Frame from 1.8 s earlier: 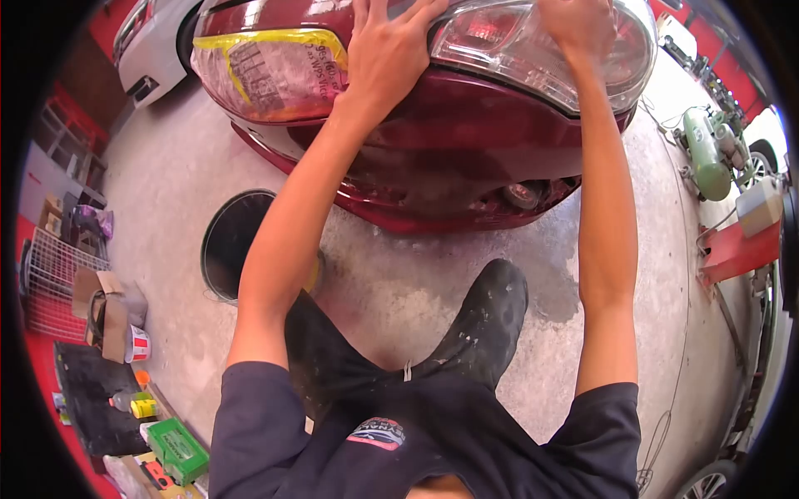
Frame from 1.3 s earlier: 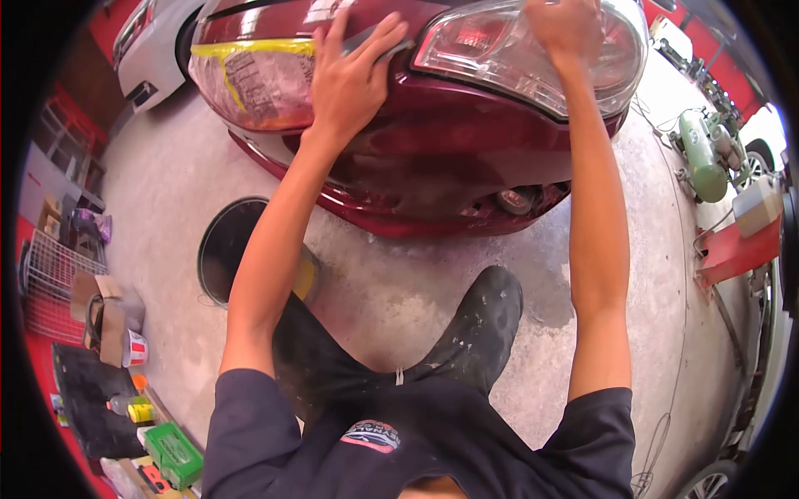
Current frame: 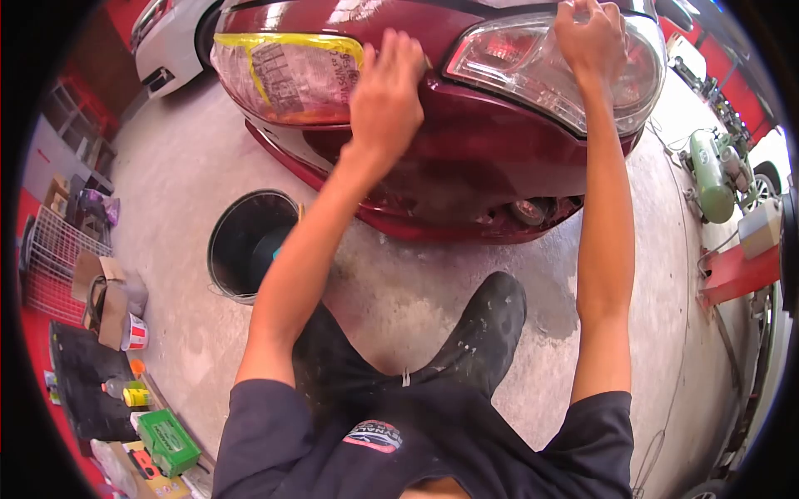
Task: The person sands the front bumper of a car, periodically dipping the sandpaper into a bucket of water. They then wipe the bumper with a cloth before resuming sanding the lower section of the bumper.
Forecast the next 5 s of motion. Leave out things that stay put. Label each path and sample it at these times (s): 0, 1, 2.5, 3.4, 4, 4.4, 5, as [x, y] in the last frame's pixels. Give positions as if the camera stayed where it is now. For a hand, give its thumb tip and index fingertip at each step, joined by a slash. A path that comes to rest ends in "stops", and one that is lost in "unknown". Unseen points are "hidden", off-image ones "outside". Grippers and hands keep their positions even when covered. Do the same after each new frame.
grey sandpaper sheet: [402, 60] [382, 11] [311, 30] [389, 56] [394, 102] [406, 60] [398, 64]
left hand: [405, 69]/[418, 43] [398, 15]/[388, 8] [309, 34]/[309, 30] [397, 57]/[399, 40] [408, 101]/[424, 76] [421, 67]/[443, 42] [408, 78]/[430, 55]

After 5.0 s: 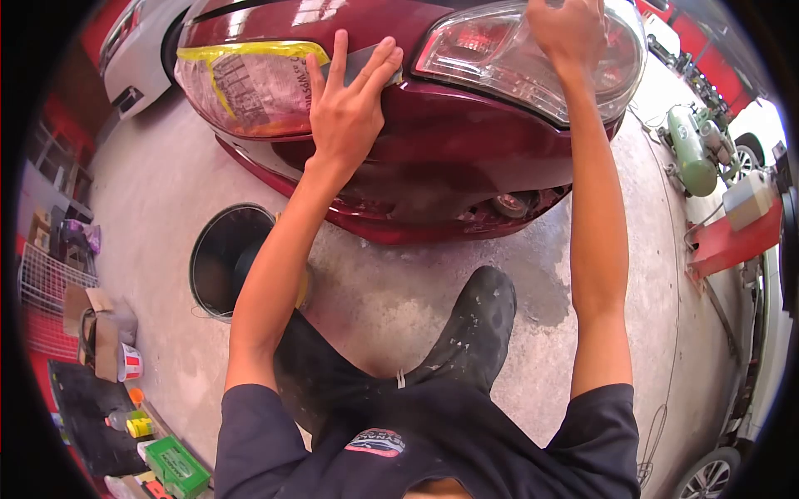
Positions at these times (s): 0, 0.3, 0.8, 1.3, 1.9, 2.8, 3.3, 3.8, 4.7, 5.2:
grey sandpaper sheet: [363, 65] [368, 54] [388, 24] [407, 14] [393, 5] [415, 33] [411, 38] [409, 27] [407, 27] [398, 35]
left hand: [375, 78]/[398, 52] [386, 58]/[409, 32] [408, 40]/[425, 17] [412, 19]/[437, 8] [432, 16]/outside [462, 4]/[439, 1] [453, 9]/outside [457, 5]/outside [446, 6]/outside [446, 9]/outside

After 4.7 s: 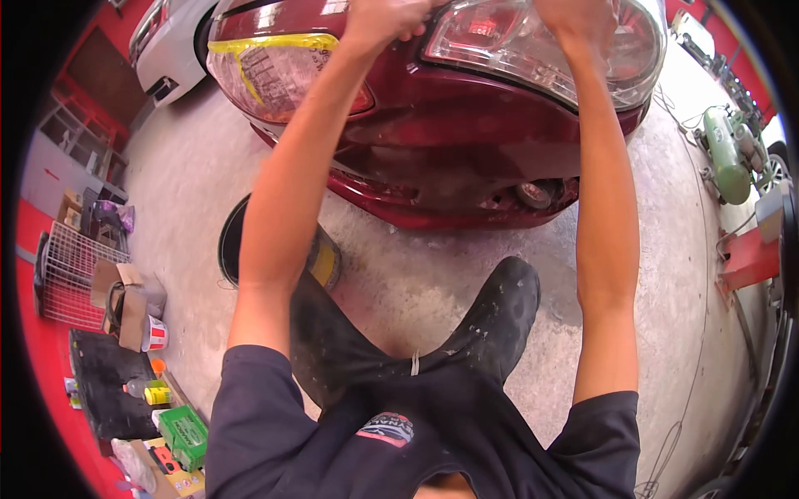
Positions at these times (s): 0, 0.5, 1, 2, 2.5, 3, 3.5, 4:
grey sandpaper sheet: [412, 15] [404, 23] [396, 32] [381, 67] [366, 22] [380, 57] [384, 26] hidden
left hand: outside outside outside [393, 71]/[411, 41] [384, 35]/[386, 3] [394, 58]/[404, 37] [397, 27]/[397, 7] [387, 15]/outside

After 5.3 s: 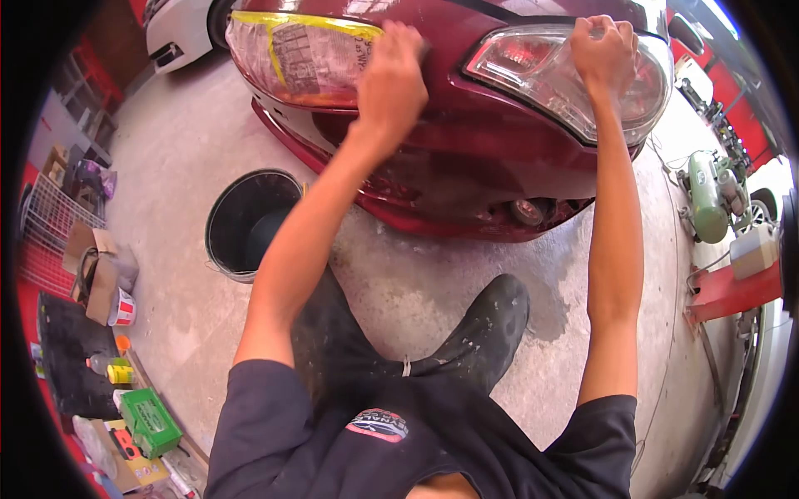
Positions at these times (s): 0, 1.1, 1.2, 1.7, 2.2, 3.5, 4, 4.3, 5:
grey sandpaper sheet: [404, 47] [407, 40] [358, 16] [375, 16] [420, 31] [416, 1] [411, 4] [410, 12] [359, 0]
left hand: [408, 54]/[414, 31] [421, 44]/[423, 28] [364, 16]/[360, 11] [385, 31]/[380, 17] [427, 40]/[425, 16] [431, 18]/[425, 9] [409, 11]/[403, 6] [419, 22]/[422, 5] outside

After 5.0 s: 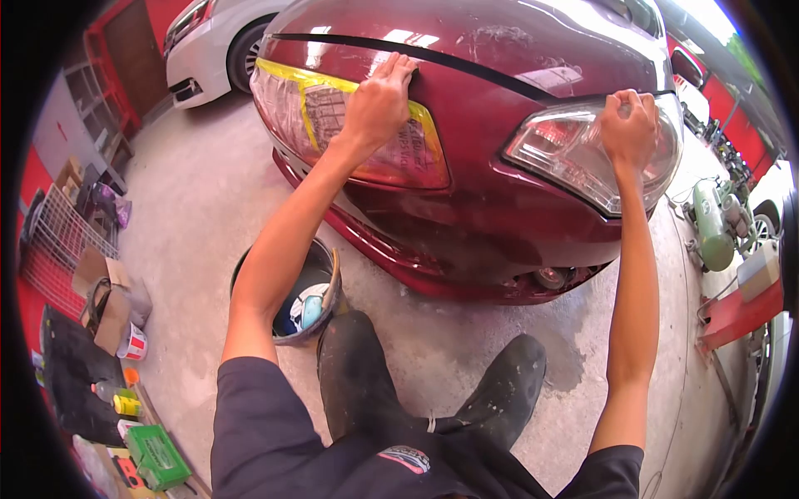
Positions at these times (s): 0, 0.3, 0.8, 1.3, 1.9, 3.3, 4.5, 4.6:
grey sandpaper sheet: [399, 72] [359, 65] [386, 88] [328, 67] [355, 80] [446, 155] [440, 102] [468, 135]
left hand: [399, 67]/[403, 55] [362, 63]/[361, 62] [388, 86]/[388, 74] [336, 70]/[335, 68] [359, 79]/[356, 76] [462, 154]/[466, 133] [445, 118]/[444, 96] [466, 144]/[474, 118]

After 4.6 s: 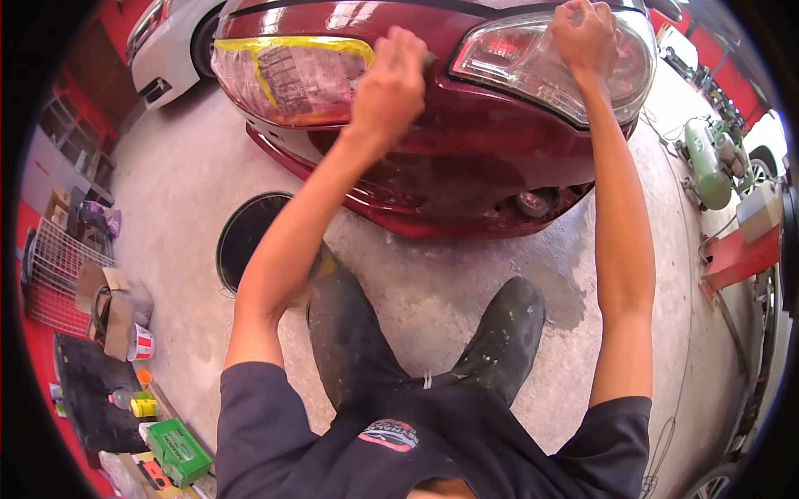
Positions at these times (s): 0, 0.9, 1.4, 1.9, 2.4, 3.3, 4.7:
grey sandpaper sheet: [408, 57] [402, 87] [400, 96] [379, 65] [415, 90] [266, 179] [271, 37]
left hand: [409, 66]/[412, 40] [399, 96]/[406, 68] [403, 107]/[409, 78] [392, 72]/[387, 48] [418, 94]/[420, 74] [254, 185]/[255, 184] [259, 207]/[259, 198]
right hand: [570, 9]/[575, 10] [568, 8]/[572, 10] [567, 7]/[574, 8] [569, 9]/[574, 9] [563, 11]/[567, 9] [263, 190]/[275, 177] [277, 46]/[262, 22]

